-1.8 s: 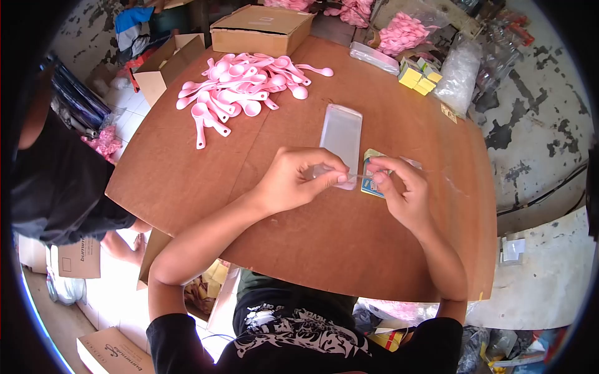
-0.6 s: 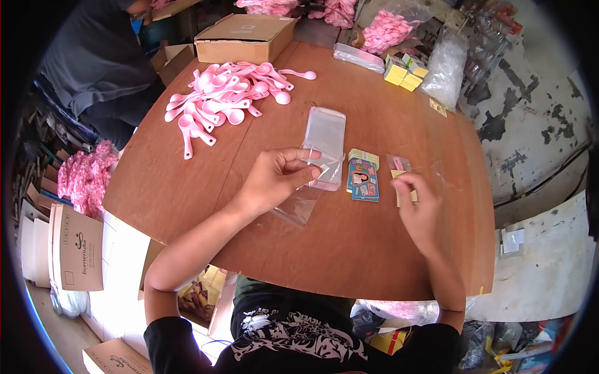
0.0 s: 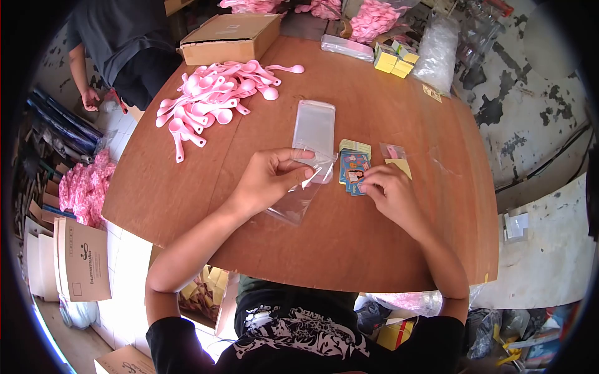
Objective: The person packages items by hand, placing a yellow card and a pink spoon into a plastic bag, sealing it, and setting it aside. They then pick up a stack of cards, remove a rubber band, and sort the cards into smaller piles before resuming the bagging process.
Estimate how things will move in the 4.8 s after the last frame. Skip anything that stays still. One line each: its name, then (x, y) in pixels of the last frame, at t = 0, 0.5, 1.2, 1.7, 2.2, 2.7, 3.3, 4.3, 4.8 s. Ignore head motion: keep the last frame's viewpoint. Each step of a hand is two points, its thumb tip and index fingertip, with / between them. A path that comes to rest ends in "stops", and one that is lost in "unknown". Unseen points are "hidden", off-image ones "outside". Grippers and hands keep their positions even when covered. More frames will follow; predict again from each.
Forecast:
clear plastic bag: (300, 194) (299, 195) (339, 191) (335, 199) (312, 194) (297, 191) (306, 196) (336, 202) (391, 142)
yellow-backed picture card: (356, 172) (356, 171) (337, 189) (323, 209) (297, 218) (285, 218) (294, 219) (325, 228) (320, 238)
pink plastic spoon: (288, 68) (288, 68) (288, 68) (288, 68) (288, 68) (271, 67) (363, 104) (344, 186) (392, 149)
left hand: (309, 171)/(313, 155) (306, 172)/(309, 156) (338, 199)/(342, 185) (341, 190)/(348, 173) (321, 198)/(324, 171) (304, 194)/(308, 174) (318, 194)/(320, 175) (347, 210)/(342, 174) (330, 187)/(322, 146)
right hand: (366, 185)/(367, 177) (369, 180)/(369, 169) (359, 168)/(359, 162) (351, 194)/(342, 185) (337, 124)/(329, 126) (275, 69)/(269, 63) (376, 84)/(385, 70) (358, 155)/(360, 141) (404, 126)/(410, 108)

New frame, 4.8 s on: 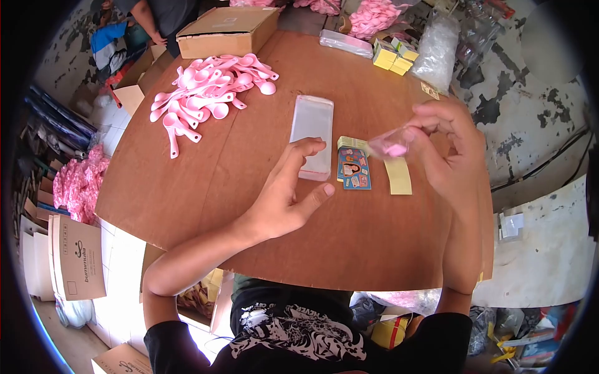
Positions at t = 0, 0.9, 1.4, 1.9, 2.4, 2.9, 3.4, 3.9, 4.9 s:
clear plastic bag: (395, 141) (320, 240) (332, 206) (327, 205) (323, 209) (323, 211) (322, 209) (334, 233) hidden
yellow-backed picture card: (319, 237) (308, 255) (321, 232) (318, 230) (319, 224) (321, 221) (318, 224) (324, 241) hidden
pink plastic spoon: (396, 149) (334, 228) (339, 207) (336, 203) (336, 196) (337, 192) (338, 192) (346, 227) hidden
left hand: (330, 186)/(322, 143) (329, 216)/(346, 193) (329, 186)/(338, 171) (325, 182)/(330, 173) (318, 180)/(322, 174) (305, 188)/(320, 182) (325, 196)/(325, 175) (330, 236)/(334, 224) (187, 269)/(189, 255)
right hand: (409, 125)/(415, 108) (351, 192)/(351, 189) (439, 139)/(433, 138) (443, 146)/(440, 138) (346, 188)/(340, 184) (351, 190)/(342, 188) (339, 206)/(343, 192) (395, 175)/(409, 161) (382, 147)/(382, 127)

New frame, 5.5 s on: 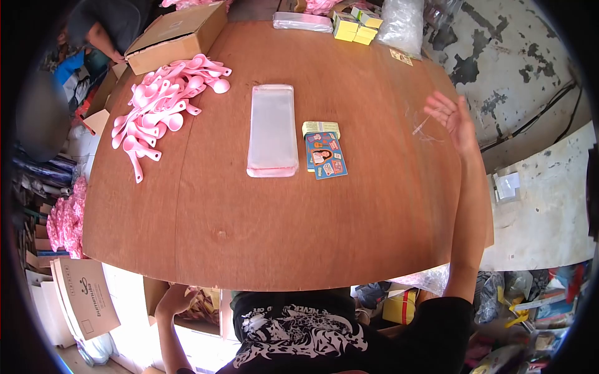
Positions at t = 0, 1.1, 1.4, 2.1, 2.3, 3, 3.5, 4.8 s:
clear plastic bag: hidden (272, 132) (269, 132) (273, 180) (247, 160) (302, 166) (313, 177) (256, 195)
yellow-backed picture card: (326, 155) (326, 155) (326, 155) (326, 155) (321, 154) (345, 113) (310, 175) (244, 207)
left hand: (195, 291)/(193, 281) (243, 143)/(250, 131) (244, 146)/(245, 137) (257, 160)/(256, 152) (250, 152)/(251, 141) (298, 156)/(302, 155) (313, 173)/(315, 172) (259, 196)/(256, 176)
right hand: (451, 93)/(432, 91) (310, 164)/(306, 152) (279, 162)/(283, 154) (288, 176)/(285, 162) (330, 176)/(323, 155) (387, 108)/(380, 109) (340, 150)/(338, 148) (233, 67)/(233, 64)

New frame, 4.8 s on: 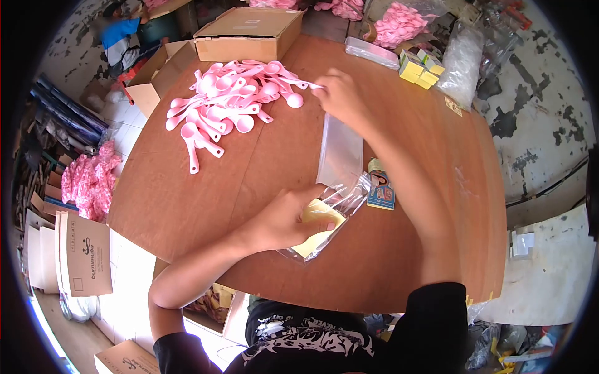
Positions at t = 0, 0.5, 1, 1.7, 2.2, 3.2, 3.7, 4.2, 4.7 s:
clear plastic bag: (328, 220) (344, 223) (366, 225) (364, 226) (429, 178) (349, 273) (363, 236) (358, 229) (361, 230)
yellow-backed picture card: (315, 229) (332, 235) (353, 235) (352, 240) (418, 182) (342, 282) (350, 258) (350, 247) (357, 238)
pink plastic spoon: (301, 81) (416, 157) (424, 154) (395, 191) (445, 175) hidden hidden (356, 215) (361, 208)
left hand: (332, 222)/(330, 202) (351, 231)/(355, 207) (375, 232)/(377, 207) (377, 227)/(376, 200) (375, 222)/(366, 171) (366, 241)/(369, 233) (364, 215)/(369, 202) (360, 204)/(362, 190) (355, 199)/(363, 195)
right hand: (316, 87)/(315, 84) (428, 170)/(428, 165) (425, 149)/(427, 136) (399, 188)/(420, 154) (457, 169)/(456, 158) (384, 232)/(386, 221) (488, 161)/(487, 165) (394, 212)/(390, 204) (388, 208)/(384, 202)

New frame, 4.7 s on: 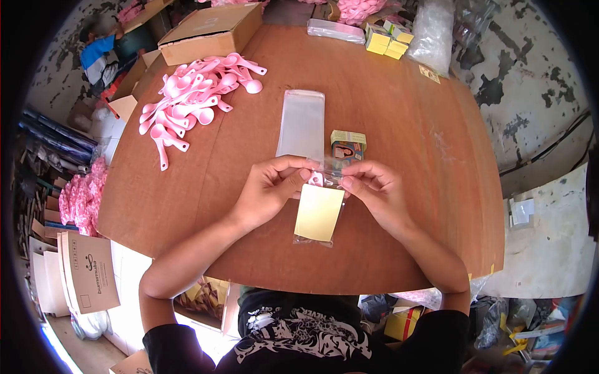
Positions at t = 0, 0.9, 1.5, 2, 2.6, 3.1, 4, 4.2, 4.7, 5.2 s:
clear plastic bag: (320, 203) (323, 209) (316, 223) hidden hidden hidden hidden hidden hidden hidden
yellow-backed picture card: (318, 213) (322, 215) (314, 233) hidden hidden hidden hidden hidden hidden hidden
pink plastic spoon: (316, 180) (319, 182) (308, 197) hidden hidden hidden hidden hidden hidden hidden
clear plastic bag: hidden hidden hidden (300, 135) (301, 134) (300, 140) (283, 157) (285, 166) (320, 183) (319, 198)
yellow-backed picture card: (347, 154) (347, 154) (347, 154) (347, 154) (347, 154) (347, 154) (343, 162) (372, 133) (337, 180) (303, 223)
left hand: (307, 171)/(317, 166) (309, 188)/(318, 183) (315, 214)/(319, 186) (219, 311)/(217, 286) (283, 185)/(292, 172) (280, 171)/(282, 164) (275, 149)/(277, 133) (283, 154)/(284, 136) (329, 183)/(333, 161) (348, 173)/(355, 163)
right hand: (346, 177)/(341, 171) (353, 179)/(341, 181) (338, 210)/(340, 191) (309, 193)/(306, 163) (308, 161)/(306, 157) (315, 134)/(314, 137) (361, 168)/(362, 161) (409, 138)/(409, 134) (376, 161)/(375, 155) (338, 203)/(331, 191)

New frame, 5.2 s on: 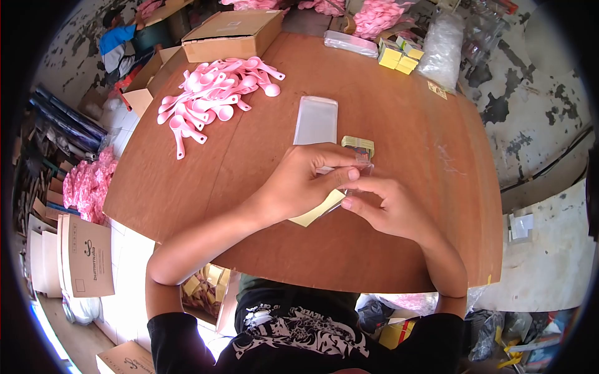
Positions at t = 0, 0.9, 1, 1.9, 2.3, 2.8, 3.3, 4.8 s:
clear plastic bag: (329, 192) (297, 199) (296, 197) (323, 186) (339, 190) (403, 118) (326, 225) (327, 206)
yellow-backed picture card: (316, 208) (280, 208) (278, 207) (307, 204) (326, 206) (388, 123) (312, 244) (318, 226)
pink plastic spoon: (266, 68) (265, 67) (263, 66) (387, 145) (365, 170) (413, 117) hidden (314, 194)
left hand: (358, 169)/(364, 161) (293, 203)/(305, 178) (294, 203)/(306, 176) (323, 197)/(332, 167) (340, 201)/(348, 164) (334, 195)/(333, 137) (333, 198)/(340, 181) (326, 177)/(332, 161)
right hand: (347, 196)/(341, 185) (281, 72)/(285, 69) (281, 71)/(286, 69) (422, 131)/(421, 125) (382, 148)/(384, 141) (435, 101)/(447, 87) (344, 176)/(348, 158) (422, 148)/(424, 139)

